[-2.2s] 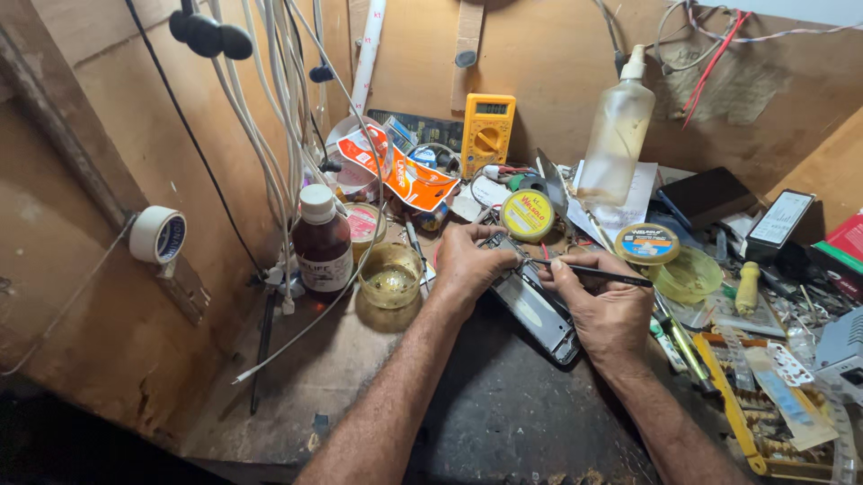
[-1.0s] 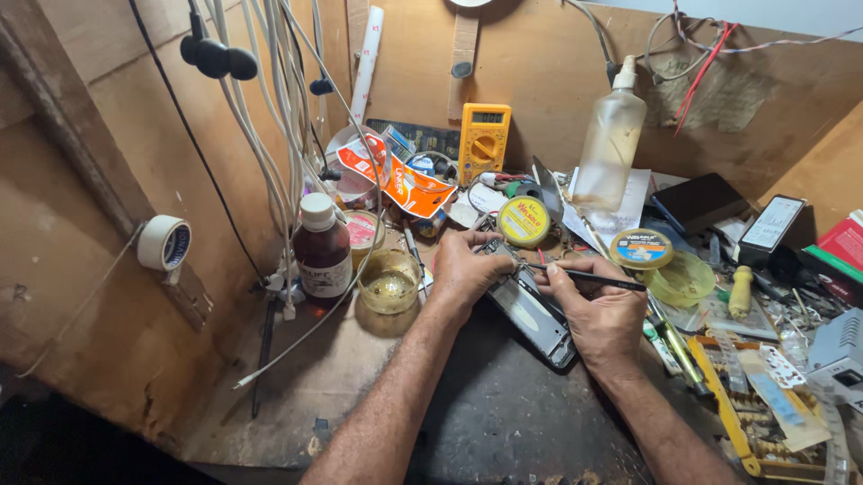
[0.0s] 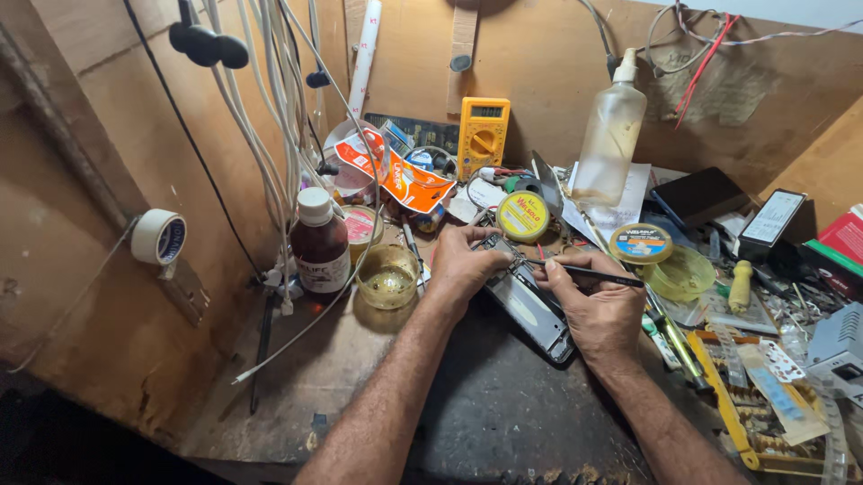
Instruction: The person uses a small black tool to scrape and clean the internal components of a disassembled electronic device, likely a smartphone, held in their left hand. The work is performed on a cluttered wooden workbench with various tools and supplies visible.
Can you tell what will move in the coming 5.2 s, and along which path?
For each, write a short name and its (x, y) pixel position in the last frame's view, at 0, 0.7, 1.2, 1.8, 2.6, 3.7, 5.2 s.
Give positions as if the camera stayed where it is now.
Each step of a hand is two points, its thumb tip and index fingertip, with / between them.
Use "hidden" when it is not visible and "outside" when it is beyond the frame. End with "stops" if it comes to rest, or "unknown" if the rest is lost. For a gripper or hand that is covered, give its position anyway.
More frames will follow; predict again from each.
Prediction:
black tweezers: (583, 272) (584, 272) (588, 270) (613, 254) (601, 259) (629, 217) (600, 251)
right hand: (552, 265)/(551, 261) (553, 265)/(552, 261) (557, 264)/(556, 261) (576, 257)/(573, 250) (567, 262)/(561, 253) (610, 212)/(591, 219) (569, 252)/(567, 244)

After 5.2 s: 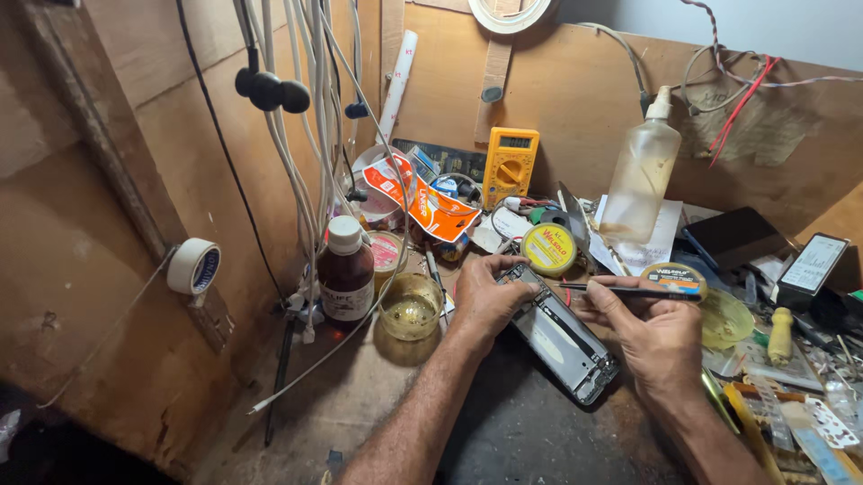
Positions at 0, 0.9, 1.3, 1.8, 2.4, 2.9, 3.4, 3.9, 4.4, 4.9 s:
black tweezers: (628, 291) (625, 297) (624, 298) (626, 298) (626, 286) (626, 280) (624, 280) (626, 288) (623, 296) (645, 253)
right hand: (596, 291)/(593, 282) (594, 299)/(588, 286) (591, 299)/(585, 286) (593, 297)/(587, 286) (600, 286)/(589, 282) (603, 279)/(587, 281) (600, 279)/(587, 280) (596, 287)/(589, 282) (588, 294)/(582, 284) (630, 249)/(613, 263)

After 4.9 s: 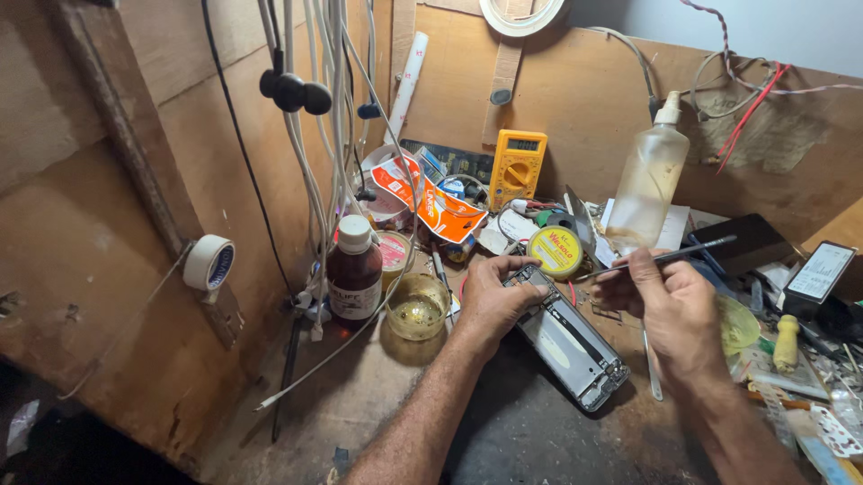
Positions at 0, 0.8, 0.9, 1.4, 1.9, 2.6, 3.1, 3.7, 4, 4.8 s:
black tweezers: (657, 259) (636, 306) (638, 306) (630, 314) (627, 314) (629, 316) (623, 315) (638, 303) stops
right hand: (642, 254)/(623, 268) (598, 298)/(598, 286) (601, 301)/(603, 288) (592, 306)/(593, 297) (589, 305)/(591, 296) (591, 307)/(591, 297) (587, 309)/(590, 297) (601, 300)/(599, 292) (598, 301)/(593, 294) (593, 300)/(589, 291)

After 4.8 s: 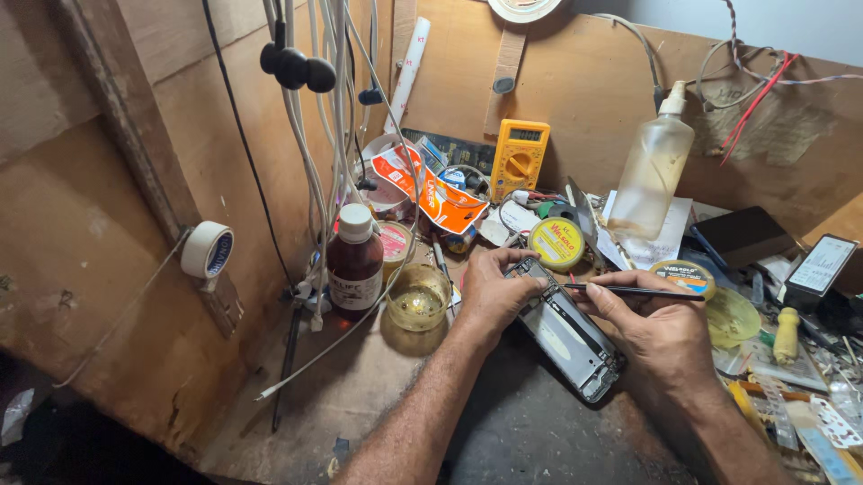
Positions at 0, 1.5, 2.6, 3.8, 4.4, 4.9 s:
black tweezers: (634, 291) (605, 328) (598, 334) (584, 264) stops
right hand: (593, 292)/(589, 283) (577, 324)/(578, 300) (572, 327)/(574, 300) (561, 285)/(562, 289) stops

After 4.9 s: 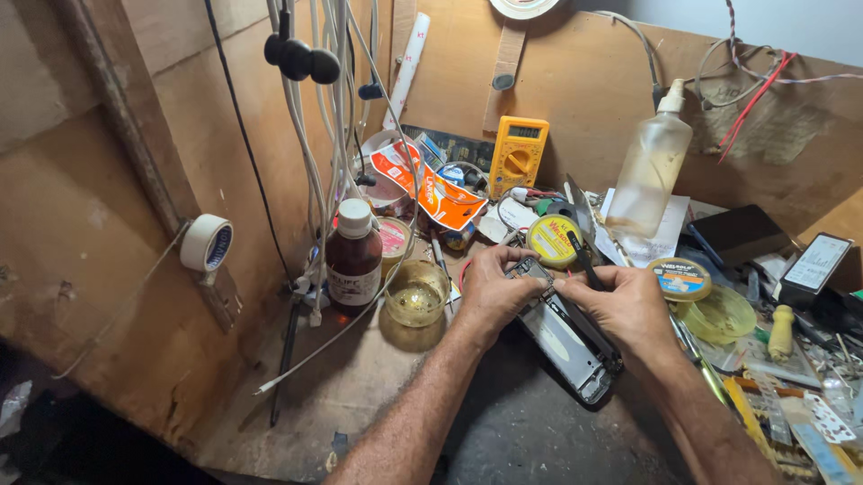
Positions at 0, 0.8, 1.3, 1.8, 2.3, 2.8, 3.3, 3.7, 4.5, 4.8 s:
black tweezers: (584, 261) (584, 265) (584, 264) (578, 267) (596, 266) (624, 260) (607, 291) (638, 294) (680, 272) (667, 268)
right hand: (558, 283)/(563, 290) (559, 288)/(564, 292) (558, 289)/(563, 296) (557, 290)/(559, 296) (573, 283)/(564, 285) (643, 254)/(610, 264) (594, 299)/(606, 286) (613, 283)/(616, 288) (680, 266)/(659, 270) (669, 263)/(663, 263)

